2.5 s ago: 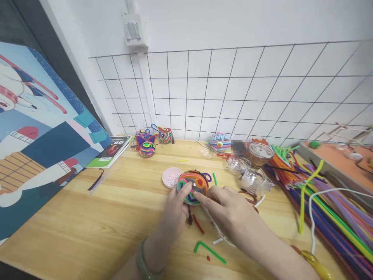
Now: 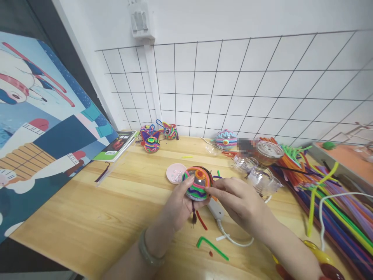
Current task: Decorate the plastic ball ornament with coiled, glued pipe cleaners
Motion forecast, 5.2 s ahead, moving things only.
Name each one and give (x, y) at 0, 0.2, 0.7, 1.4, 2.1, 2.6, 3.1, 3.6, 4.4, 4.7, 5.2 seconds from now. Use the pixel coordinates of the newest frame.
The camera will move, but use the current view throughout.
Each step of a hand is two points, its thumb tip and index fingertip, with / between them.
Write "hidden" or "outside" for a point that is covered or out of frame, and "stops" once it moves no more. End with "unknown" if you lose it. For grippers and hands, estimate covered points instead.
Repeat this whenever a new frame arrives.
ball ornament with multicolored stripes and purple loop: (198, 184) (198, 185) (197, 185) (195, 182) (195, 182) (187, 176) (188, 174) (170, 170) (171, 167) (168, 167) (168, 166)
long pink pipe cleaner: (202, 187) (200, 187) (201, 187) (200, 188) (200, 187) (204, 186) (215, 231) (195, 223) (201, 204) (199, 204) (202, 214)
white hot glue gun: (214, 208) (214, 208) (214, 208) (214, 208) (214, 208) (214, 208) (214, 208) (202, 190) (263, 160) (233, 191) (217, 209)
left hand: (194, 177)/(201, 175) (193, 176)/(200, 173) (193, 177)/(202, 174) (194, 176)/(200, 172) (193, 176)/(199, 171) (187, 171)/(189, 167) (192, 178)/(188, 169) (156, 173)/(169, 162) (158, 167)/(171, 159) (155, 165)/(170, 155) (157, 169)/(168, 158)
right hand: (219, 193)/(205, 189) (217, 194)/(203, 189) (218, 198)/(203, 190) (219, 197)/(204, 190) (219, 198)/(203, 189) (214, 197)/(207, 181) (218, 226)/(212, 241) (212, 206)/(214, 195) (242, 173)/(238, 173) (220, 204)/(227, 221) (213, 217)/(211, 226)

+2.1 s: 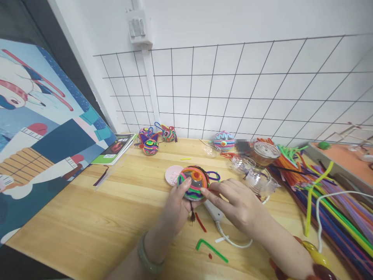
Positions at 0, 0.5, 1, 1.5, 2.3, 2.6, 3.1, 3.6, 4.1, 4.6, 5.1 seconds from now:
ball ornament with multicolored stripes and purple loop: (193, 184) (185, 178) (186, 176) (168, 173) (169, 169) stops
long pink pipe cleaner: (198, 189) (202, 187) (212, 232) (193, 225) (199, 206) (197, 205) (199, 215) stops
white hot glue gun: (212, 208) (212, 208) (212, 208) (201, 192) (258, 161) (230, 191) (215, 209) stops
left hand: (191, 178)/(197, 173) (185, 173)/(187, 169) (190, 180)/(186, 171) (154, 176)/(167, 164) (156, 170)/(169, 161) (154, 167)/(168, 157) (155, 172)/(166, 161) stops
right hand: (217, 199)/(201, 191) (212, 198)/(204, 182) (215, 227)/(210, 242) (211, 208)/(212, 197) (238, 174)/(235, 174) (218, 206)/(225, 222) (210, 219)/(209, 228) (208, 213)/(208, 220) (209, 215)/(210, 222) (210, 213)/(211, 221) (209, 215)/(213, 221)

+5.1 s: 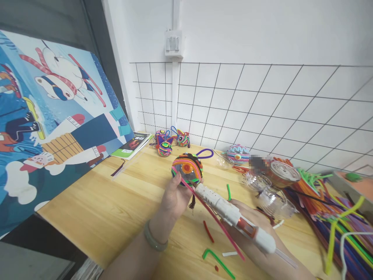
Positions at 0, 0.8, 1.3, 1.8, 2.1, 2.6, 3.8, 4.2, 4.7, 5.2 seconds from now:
ball ornament with multicolored stripes and purple loop: (187, 170) (186, 170) (186, 170) (185, 170) (183, 168) (188, 171) (211, 192) stops
long pink pipe cleaner: (214, 218) (214, 212) (215, 211) (212, 201) (215, 196) (218, 205) (215, 200) stops
white hot glue gun: (231, 215) (234, 213) (237, 211) (252, 207) (262, 182) (212, 196) (230, 217) stops
left hand: (180, 172)/(188, 163) (179, 171)/(187, 167) (179, 170)/(188, 165) (177, 168)/(185, 164) (175, 166)/(182, 162) (182, 170)/(186, 165) (211, 185)/(215, 180) (211, 185)/(219, 182) (209, 186)/(217, 185) (209, 184)/(216, 182)
right hand: (225, 222)/(228, 229) (229, 223)/(235, 231) (232, 217)/(239, 229) (240, 215)/(242, 224) (244, 190)/(241, 191) (218, 207)/(216, 197) (233, 214)/(218, 204) stops

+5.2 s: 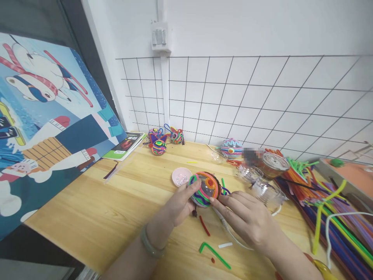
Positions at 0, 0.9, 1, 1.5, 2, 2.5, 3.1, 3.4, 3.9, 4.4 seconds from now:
ball ornament with multicolored stripes and purple loop: (205, 189) (201, 182) (200, 182) (195, 180) (197, 181) (191, 182) (191, 183) (190, 185) (198, 190) (202, 191)
long pink pipe cleaner: (207, 198) (217, 195) (219, 193) (215, 187) (217, 186) (220, 177) (221, 178) (222, 179) (234, 192) (238, 188)
left hand: (201, 180)/(208, 177) (213, 194)/(204, 175) (214, 194)/(202, 175) (205, 186)/(199, 174) (206, 192)/(191, 168) (207, 191)/(180, 170) (204, 192)/(178, 172) (202, 191)/(176, 173) (208, 200)/(188, 179) (218, 210)/(188, 177)
right hand: (225, 210)/(211, 201) (231, 208)/(213, 198) (230, 207)/(213, 196) (224, 203)/(208, 191) (223, 203)/(208, 191) (219, 203)/(206, 192) (222, 203)/(206, 194) (229, 202)/(213, 193) (214, 201)/(211, 178) (218, 201)/(212, 176)

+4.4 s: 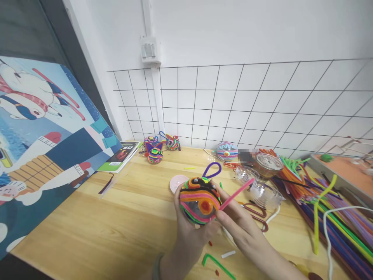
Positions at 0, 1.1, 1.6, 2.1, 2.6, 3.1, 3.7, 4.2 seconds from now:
ball ornament with multicolored stripes and purple loop: (200, 201) (223, 188) (242, 172) (235, 171) (233, 172) (231, 174) (209, 193) (203, 196)
long pink pipe cleaner: (234, 195) (244, 176) (267, 169) (266, 169) (263, 170) (259, 172) (241, 183) (233, 187)
left hand: (216, 220)/(185, 187) (197, 199)/(200, 184) (177, 180)/(174, 181) (173, 176)/(169, 189) (179, 178)/(174, 181) (193, 187)/(185, 184) (217, 213)/(186, 173) (210, 206)/(186, 174)
right hand: (216, 210)/(209, 183) (236, 181)/(221, 176) (256, 167)/(237, 166) (252, 169)/(240, 160) (248, 170)/(238, 163) (245, 170)/(231, 167) (222, 197)/(216, 173) (213, 203)/(208, 177)

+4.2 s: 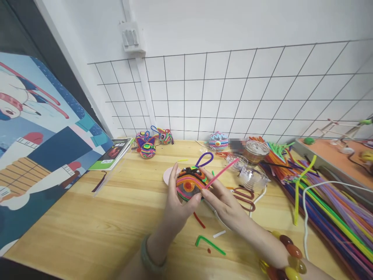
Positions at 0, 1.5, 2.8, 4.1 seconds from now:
ball ornament with multicolored stripes and purple loop: (192, 184) (188, 183) (173, 175) (195, 189)
long pink pipe cleaner: (220, 173) (215, 170) (193, 157) (222, 175)
scissors with red-brown handles: (241, 197) (241, 197) (237, 195) (226, 214)
left hand: (199, 193)/(176, 165) (198, 191)/(177, 164) (180, 176)/(160, 159) (204, 193)/(184, 170)
right hand: (202, 189)/(198, 165) (207, 180)/(201, 172) (239, 187)/(238, 192) (222, 220)/(218, 203)

